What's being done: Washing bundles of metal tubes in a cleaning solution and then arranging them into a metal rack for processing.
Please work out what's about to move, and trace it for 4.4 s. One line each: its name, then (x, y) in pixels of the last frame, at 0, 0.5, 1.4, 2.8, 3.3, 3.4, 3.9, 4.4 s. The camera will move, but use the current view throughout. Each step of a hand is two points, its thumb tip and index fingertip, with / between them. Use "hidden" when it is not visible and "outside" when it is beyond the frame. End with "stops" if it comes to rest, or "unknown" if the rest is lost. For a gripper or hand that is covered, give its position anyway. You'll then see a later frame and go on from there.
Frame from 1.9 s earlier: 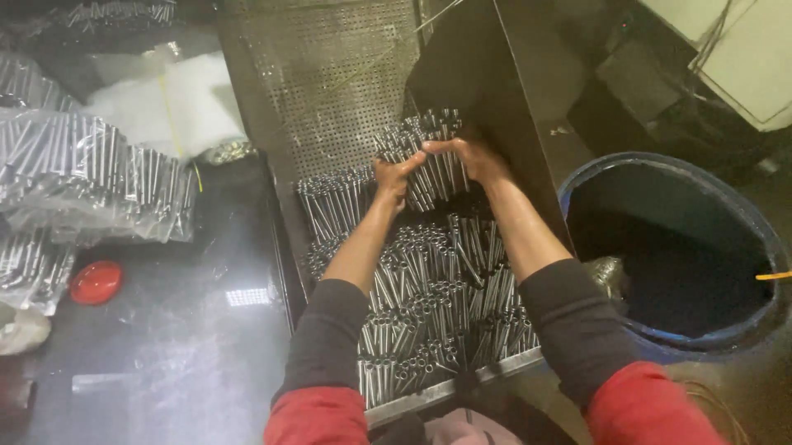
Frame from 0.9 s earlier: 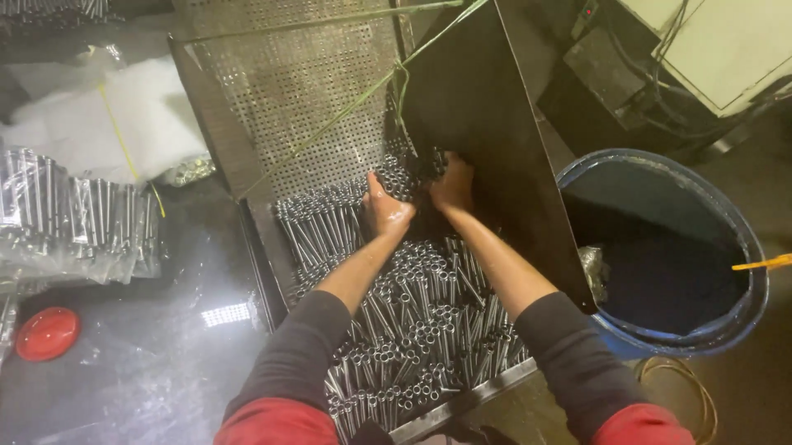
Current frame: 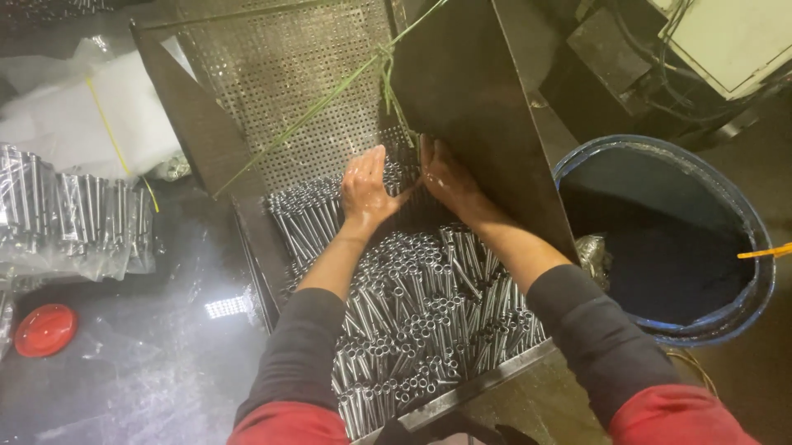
bundle of metal tubes: (402, 179) (407, 170) (419, 185) (421, 188) (381, 189) (381, 187) (392, 188) (396, 188)
left hand: (413, 192)/(383, 148) (410, 200)/(385, 136) (431, 174)/(422, 155) (439, 164)/(430, 163) (390, 205)/(369, 164) (393, 199)/(372, 170) (404, 198)/(381, 170) (398, 194)/(378, 157)
right hand: (415, 177)/(416, 137) (420, 182)/(424, 134) (448, 167)/(439, 147) (440, 197)/(453, 188) (384, 188)/(374, 159) (383, 182)/(371, 155) (390, 180)/(395, 179) (385, 176)/(396, 179)

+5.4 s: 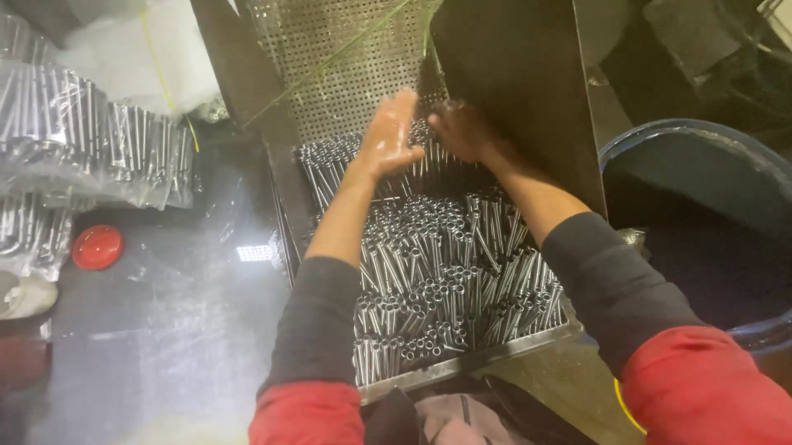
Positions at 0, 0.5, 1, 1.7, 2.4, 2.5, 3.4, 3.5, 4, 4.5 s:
single metal tube: hidden (370, 208) (380, 206) (497, 243) (490, 271) (491, 269) (495, 260) (488, 251) (400, 126) (396, 142)
left hand: (420, 149)/(412, 106) (358, 196)/(359, 199) (358, 197)/(358, 200) (491, 150)/(490, 127) (500, 160)/(498, 138) (497, 152)/(498, 132) (487, 150)/(468, 128) (466, 141)/(449, 112) (380, 189)/(367, 178) (413, 190)/(361, 173)
right hand: (431, 115)/(435, 118) (395, 189)/(395, 195) (433, 189)/(431, 186) (508, 255)/(508, 252) (498, 266)/(495, 260) (499, 262)/(495, 258) (499, 261)/(496, 258) (496, 256)/(493, 253) (401, 126)/(409, 120) (389, 137)/(407, 145)

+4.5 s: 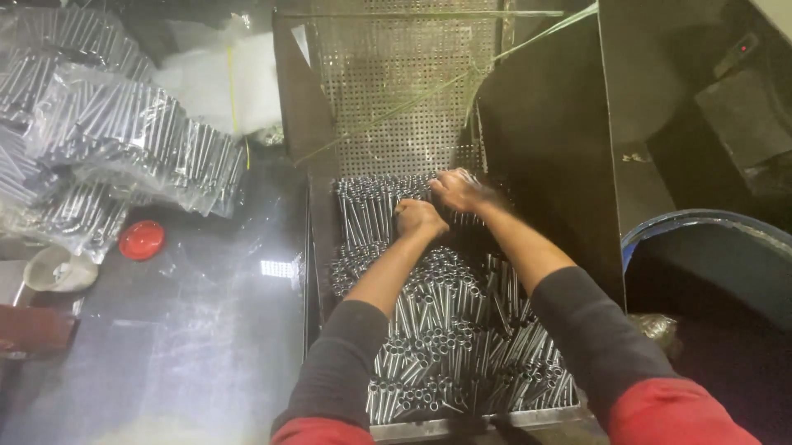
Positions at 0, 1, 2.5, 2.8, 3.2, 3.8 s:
left hand: (442, 233)/(396, 209) (379, 347)/(385, 331) outside outside outside outside
right hand: (428, 179)/(443, 189) (441, 196)/(429, 172) outside outside outside outside

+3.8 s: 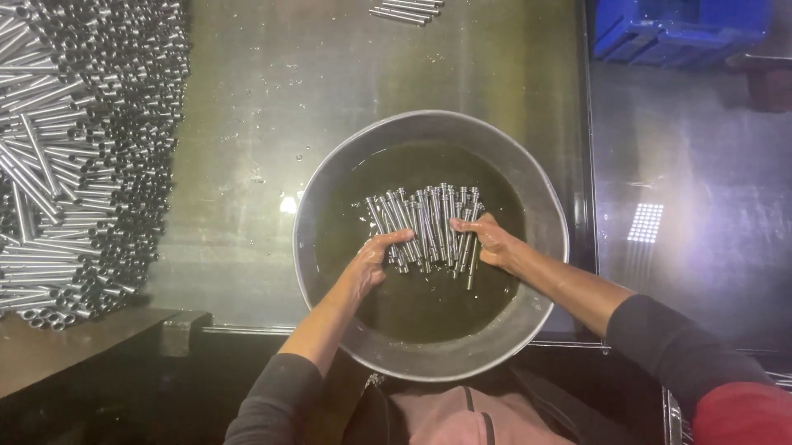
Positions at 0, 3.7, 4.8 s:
large bundle of metal tubes: (427, 225) (459, 235) (488, 226)
left hand: (414, 232)/(404, 235) (440, 280)/(420, 217) (456, 276)/(447, 201)
right hand: (459, 224)/(467, 225) (465, 258)/(510, 227) (456, 233)/(473, 227)

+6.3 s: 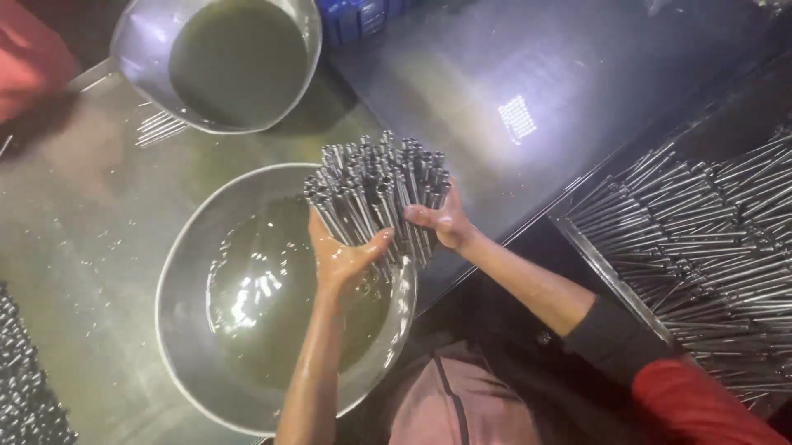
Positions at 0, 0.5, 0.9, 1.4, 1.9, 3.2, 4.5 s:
large bundle of metal tubes: (377, 195) (508, 127) (513, 128) (511, 141) (511, 146) (514, 140) outside
left hand: (394, 234)/(333, 192) (505, 171)/(482, 133) (522, 148)/(492, 111) (521, 150)/(490, 109) (524, 153)/(489, 100) (519, 143)/(490, 102) outside
right hand: (412, 225)/(415, 191) (531, 142)/(552, 86) (551, 132)/(536, 102) (522, 180)/(530, 143) (527, 176)/(533, 140) (522, 169)/(518, 139) outside

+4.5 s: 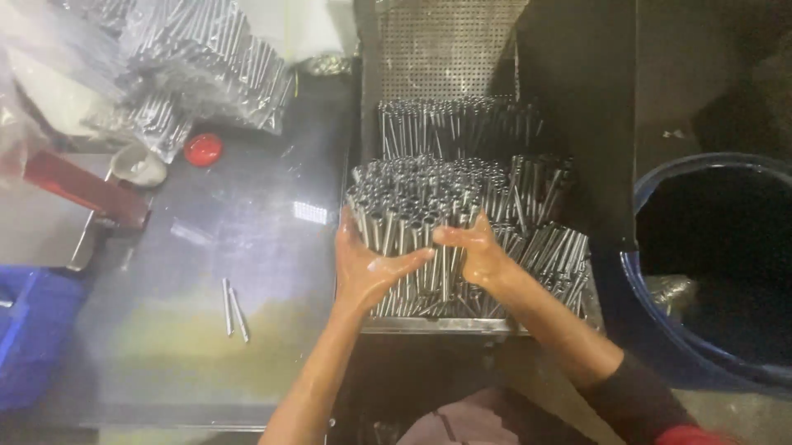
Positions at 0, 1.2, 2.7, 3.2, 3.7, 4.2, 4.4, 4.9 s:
large bundle of metal tubes: (415, 216) (431, 80) (419, 90) (418, 89) (411, 78) stops
left hand: (366, 225)/(385, 230) (420, 122)/(374, 98) (375, 132)/(371, 118) (379, 128)/(371, 112) (382, 138)/(385, 136) (383, 129)/(383, 135) (382, 128)/(383, 135) (400, 148)/(385, 138)
right hand: (431, 238)/(478, 217) (467, 97)/(441, 107) (428, 91)/(470, 64) (440, 80)/(458, 65) (454, 57)/(455, 60) (388, 108)/(394, 111) (384, 115)/(387, 117) (393, 70)/(387, 51)

